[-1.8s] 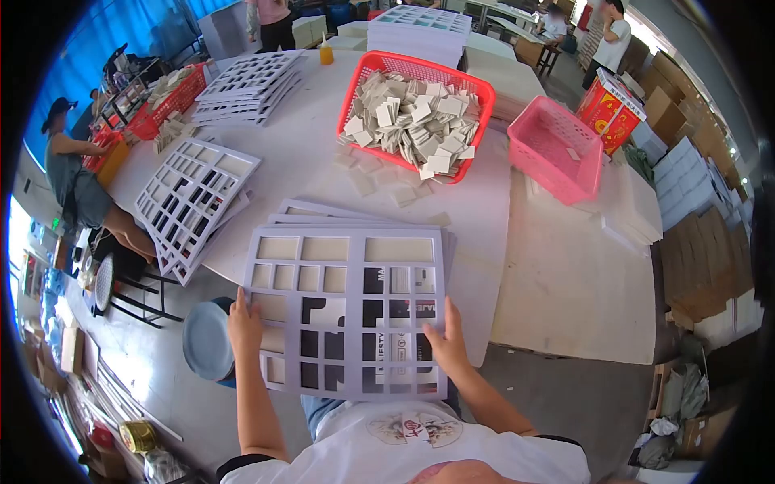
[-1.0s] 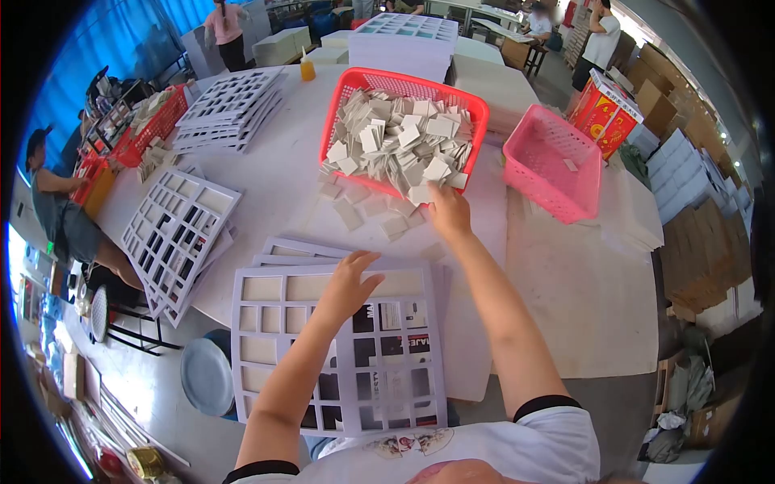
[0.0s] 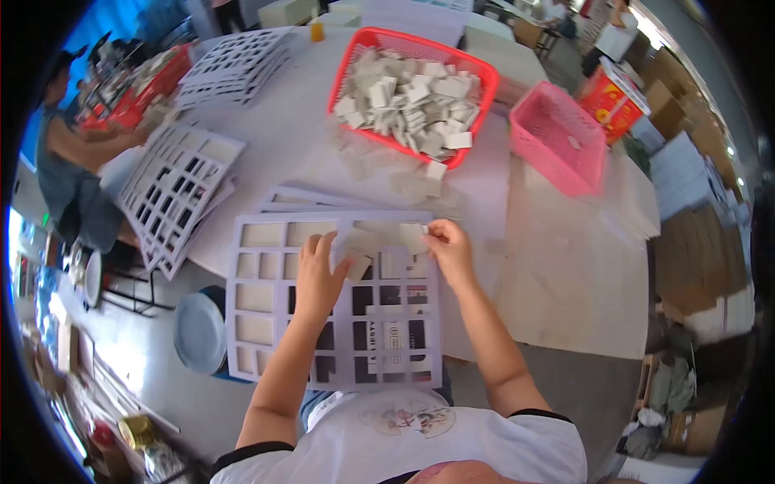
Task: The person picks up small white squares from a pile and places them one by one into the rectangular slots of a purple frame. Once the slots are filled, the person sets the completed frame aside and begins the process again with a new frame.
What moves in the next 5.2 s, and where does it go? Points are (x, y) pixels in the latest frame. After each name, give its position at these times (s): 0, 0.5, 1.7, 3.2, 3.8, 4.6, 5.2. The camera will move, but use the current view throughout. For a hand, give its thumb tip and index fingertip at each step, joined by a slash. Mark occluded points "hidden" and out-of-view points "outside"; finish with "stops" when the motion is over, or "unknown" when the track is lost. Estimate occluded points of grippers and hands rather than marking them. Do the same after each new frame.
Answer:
small white square: hidden hidden hidden hidden hidden (451, 282) (418, 297)
small white square: hidden hidden hidden hidden hidden (352, 253) (336, 257)
left hand: (350, 263)/(338, 238) (349, 260)/(345, 255) (350, 283)/(353, 271) (458, 299)/(466, 290) (480, 312)/(490, 288) (358, 260)/(347, 236) (334, 272)/(330, 246)
right hand: (419, 237)/(425, 232) (500, 242)/(505, 240) (422, 248)/(422, 245) (480, 251)/(483, 249) (599, 268)/(609, 262) (467, 273)/(466, 269) (422, 288)/(422, 280)

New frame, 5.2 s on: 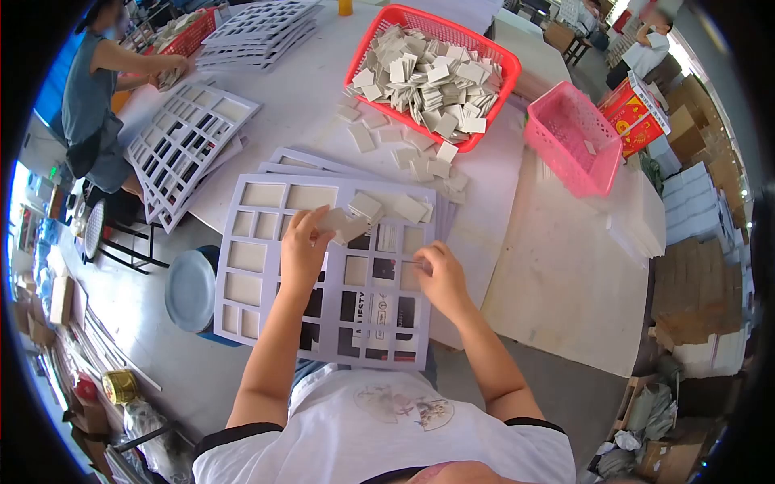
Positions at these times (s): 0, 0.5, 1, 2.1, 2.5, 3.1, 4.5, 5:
small white square: (333, 221) (380, 271) stops
small white square: hidden (369, 238) (369, 238) (347, 300) (349, 308) stops
small white square: hidden hidden hidden hidden (416, 212) (390, 291) (379, 312) (379, 312)
small white square: (352, 229) (352, 229) (352, 229) (352, 229) (352, 229) (352, 229) (346, 341) (345, 345)
small white square: hidden hidden hidden (365, 207) (365, 207) (365, 207) (364, 208) (380, 283)
small white square: (411, 208) (407, 206) (410, 204) (412, 243) stops
left hand: (329, 236)/(329, 209) (374, 263)/(384, 254) (375, 267)/(379, 256) (339, 291)/(341, 288) (342, 296)/(344, 293) (345, 299)/(349, 291) (342, 334)/(344, 327) (340, 335)/(344, 329)
right hand: (417, 265)/(418, 257) (412, 207)/(410, 186) (416, 200)/(417, 193) (404, 219)/(402, 210) (423, 212)/(420, 196) (399, 282)/(397, 277) (367, 219)/(366, 197) (391, 283)/(382, 272)

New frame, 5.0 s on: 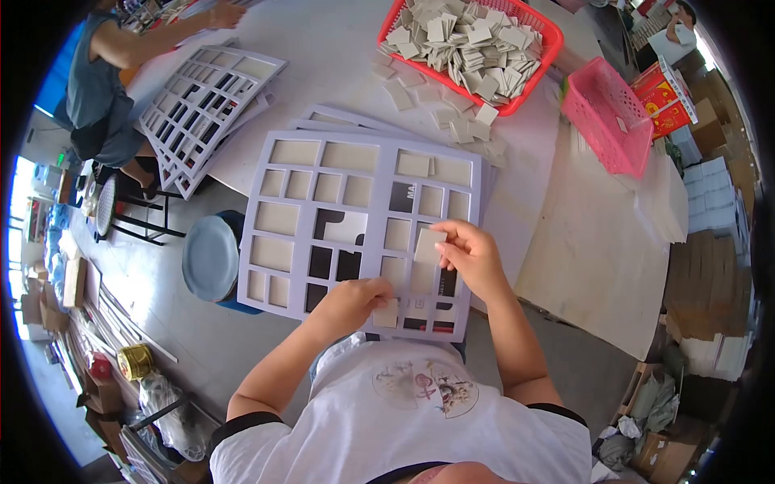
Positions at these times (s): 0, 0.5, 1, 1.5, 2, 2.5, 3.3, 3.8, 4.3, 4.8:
small white square: (429, 246) (416, 314) (416, 315) (417, 315) (417, 315) (417, 315) (417, 315) hidden hidden hidden
small white square: (414, 165) (414, 165) (414, 165) (414, 165) (415, 161) (457, 264) (450, 280) stops
small white square: hidden hidden hidden hidden hidden (419, 165) (444, 268) (445, 310) (446, 318) hidden
small white square: (528, 159) (528, 159) (528, 159) (528, 159) (528, 159) (528, 159) (528, 159) (523, 158) (516, 164) (412, 190)
left hand: (382, 301)/(387, 295) (386, 307)/(387, 304) (387, 306)/(387, 302) (387, 302)/(389, 286) (395, 192)/(395, 182) (412, 170)/(416, 152) (440, 264)/(446, 254) (446, 300)/(452, 292) (436, 318)/(449, 309) (433, 338)/(451, 329)
right hand: (440, 246)/(431, 234) (429, 304)/(429, 300) (427, 309)/(428, 306) (432, 243)/(433, 236) (429, 161)/(431, 154) (469, 257)/(468, 249) (504, 184)/(506, 177) (520, 164)/(525, 154) (519, 156)/(521, 147) (422, 183)/(424, 176)

